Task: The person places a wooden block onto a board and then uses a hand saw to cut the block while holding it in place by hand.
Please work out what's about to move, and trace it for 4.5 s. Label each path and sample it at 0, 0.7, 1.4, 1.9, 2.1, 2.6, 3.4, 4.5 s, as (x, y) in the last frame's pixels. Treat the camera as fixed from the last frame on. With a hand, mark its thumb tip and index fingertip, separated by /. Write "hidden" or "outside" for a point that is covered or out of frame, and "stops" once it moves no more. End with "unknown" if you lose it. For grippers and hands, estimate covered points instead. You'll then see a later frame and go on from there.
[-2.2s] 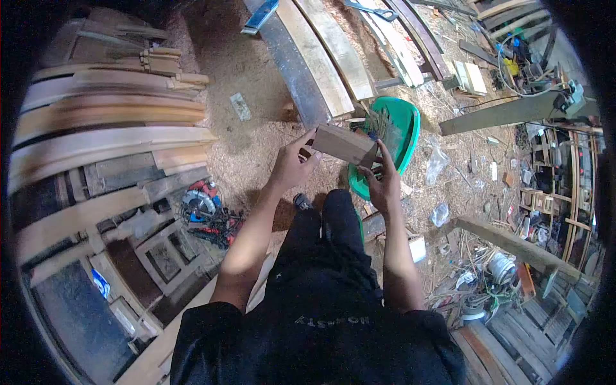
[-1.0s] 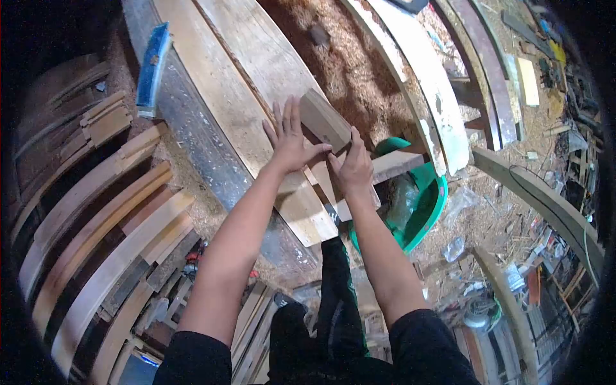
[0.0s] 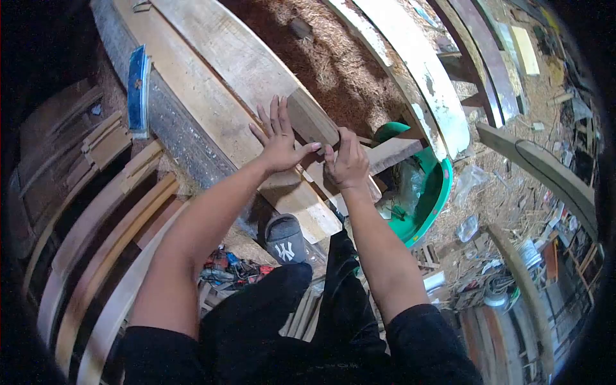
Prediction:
wooden block: (313, 119) (313, 121) (315, 122) (315, 122) (315, 122) (315, 122) (323, 130) (451, 150)
hand saw: outside outside outside outside outside (314, 14) (394, 164) (435, 195)
left hand: (318, 147)/(281, 99) (316, 147)/(281, 97) (312, 144)/(284, 97) (312, 145)/(285, 96) (312, 147)/(286, 97) (312, 146)/(285, 98) (328, 154)/(321, 98) (424, 156)/(478, 147)
right hand: (325, 144)/(342, 126) (333, 143)/(345, 130) (377, 53)/(385, 49) outside outside (378, 27)/(391, 26) (391, 198)/(382, 202) (406, 201)/(401, 202)

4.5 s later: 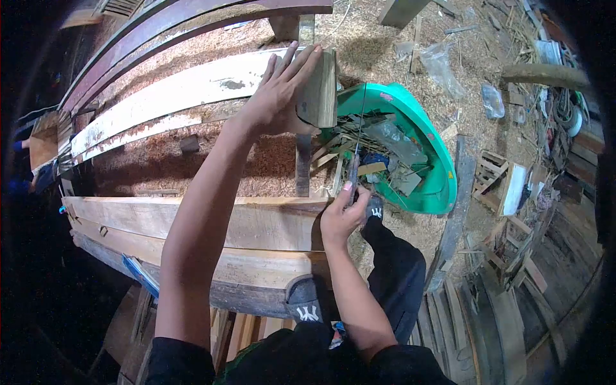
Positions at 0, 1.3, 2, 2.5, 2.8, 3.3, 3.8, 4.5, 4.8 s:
wooden block: (321, 89) (330, 79) (327, 78) (324, 79) stops
hand saw: (358, 146) (348, 145) (358, 149) (362, 148) (379, 135) (354, 113) (347, 118) (345, 131) (349, 110)
left hand: (311, 129)/(319, 50) (314, 117)/(327, 41) (324, 50)/(312, 37) (321, 39)/(308, 46) (324, 38)/(308, 46) (315, 32)/(312, 43) stops
right hand: (349, 185)/(351, 188) (345, 178)/(349, 184) (346, 179)/(349, 185) (349, 182)/(354, 186) (363, 180)/(364, 186) (357, 166)/(352, 175) (356, 167)/(349, 178) (355, 181)/(349, 189) (359, 164)/(356, 178)

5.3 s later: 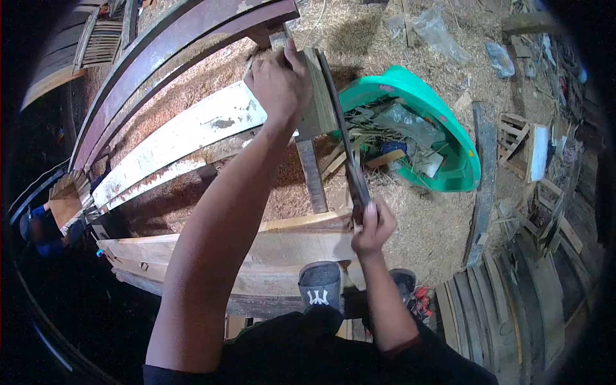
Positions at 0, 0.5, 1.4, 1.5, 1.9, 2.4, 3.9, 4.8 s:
hand saw: (347, 147) (343, 127) (342, 140) (342, 141) (345, 146) (343, 141) (349, 146) (345, 143)
right hand: (368, 198)/(362, 210) (362, 175)/(359, 191) (360, 187)/(351, 206) (359, 188)/(351, 208) (362, 187)/(358, 212) (361, 182)/(358, 207) (369, 188)/(360, 209) (364, 185)/(361, 209)

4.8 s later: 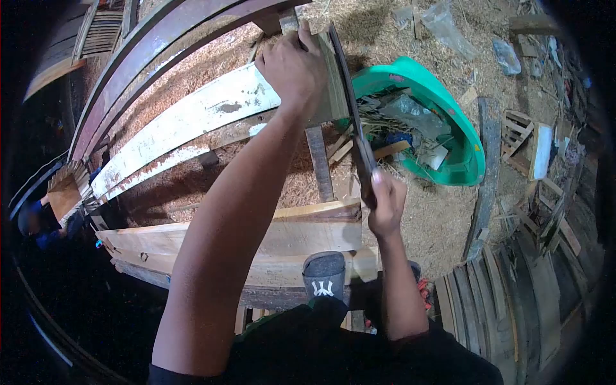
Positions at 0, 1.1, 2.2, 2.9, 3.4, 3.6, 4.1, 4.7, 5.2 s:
hand saw: (357, 130) (357, 119) (386, 140) (357, 133) (361, 156) (360, 151) (375, 154) (380, 136) (411, 130)
left hand: (304, 28)/(302, 41) (301, 28)/(301, 40) (300, 30)/(301, 39) (298, 30)/(299, 34) (298, 27)/(299, 36) (295, 32)/(296, 41) (296, 27)/(298, 38) (294, 28)/(301, 44) (294, 35)/(289, 45)
right hand: (376, 173)/(372, 198) (376, 161)/(369, 186) (392, 181)/(373, 188) (371, 174)/(363, 194) (375, 187)/(369, 207) (374, 184)/(369, 203) (397, 190)/(387, 212) (390, 176)/(380, 198) (415, 174)/(418, 188)

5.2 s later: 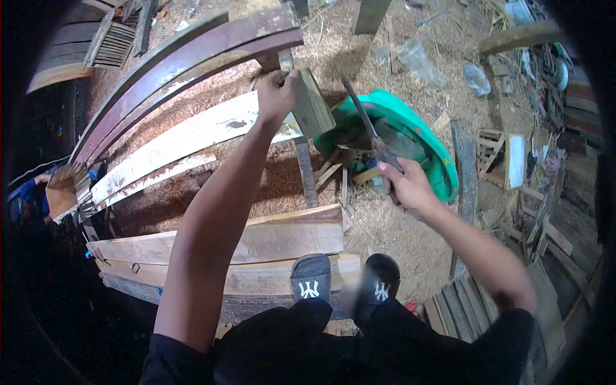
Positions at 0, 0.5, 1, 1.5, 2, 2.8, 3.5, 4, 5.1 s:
wooden block: (311, 105) (314, 112) (357, 162) (412, 191) (422, 206) (387, 281) (406, 303) (408, 309) (402, 317)
hand saw: (374, 137) (389, 96) (469, 90) (520, 103) (516, 119) (500, 172) (520, 197) (515, 200) (508, 250)
left hand: (290, 70)/(286, 78) (270, 115)/(272, 110) (285, 170)/(282, 146) (336, 211)/(321, 138) (355, 220)/(339, 164) (302, 308)/(265, 237) (321, 332)/(286, 252) (327, 347)/(292, 263) (308, 320)/(292, 217)
right hand: (381, 170)/(384, 181) (395, 132)/(385, 136) (433, 174)/(439, 144) (485, 204)/(483, 192) (499, 216)/(491, 196) (481, 275)/(471, 250) (495, 293)/(486, 267) (498, 293)/(485, 270) (495, 316)/(484, 285)

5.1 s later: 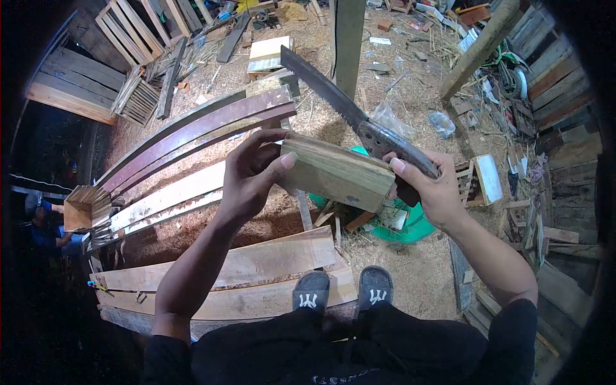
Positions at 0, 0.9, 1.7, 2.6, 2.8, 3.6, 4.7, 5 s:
wooden block: (337, 173) (338, 166) (339, 154) (352, 176) (359, 187) (351, 185) (336, 191) (337, 183)
hand saw: (362, 125) (366, 113) (374, 110) (381, 81) (349, 90) (365, 71) (327, 134) (376, 90)
left hand: (293, 158)/(288, 135) (289, 158)/(283, 129) (308, 170)/(293, 144) (352, 180)/(348, 170) (359, 197)/(348, 185) (353, 194)/(350, 182) (347, 203)/(344, 186) (336, 194)/(335, 178)
right hand: (393, 165)/(384, 162) (399, 159)/(389, 156) (399, 144)/(390, 143) (435, 101)/(420, 131) (424, 100)/(406, 141) (441, 91)/(420, 134) (400, 133)/(389, 172) (409, 117)/(402, 142)

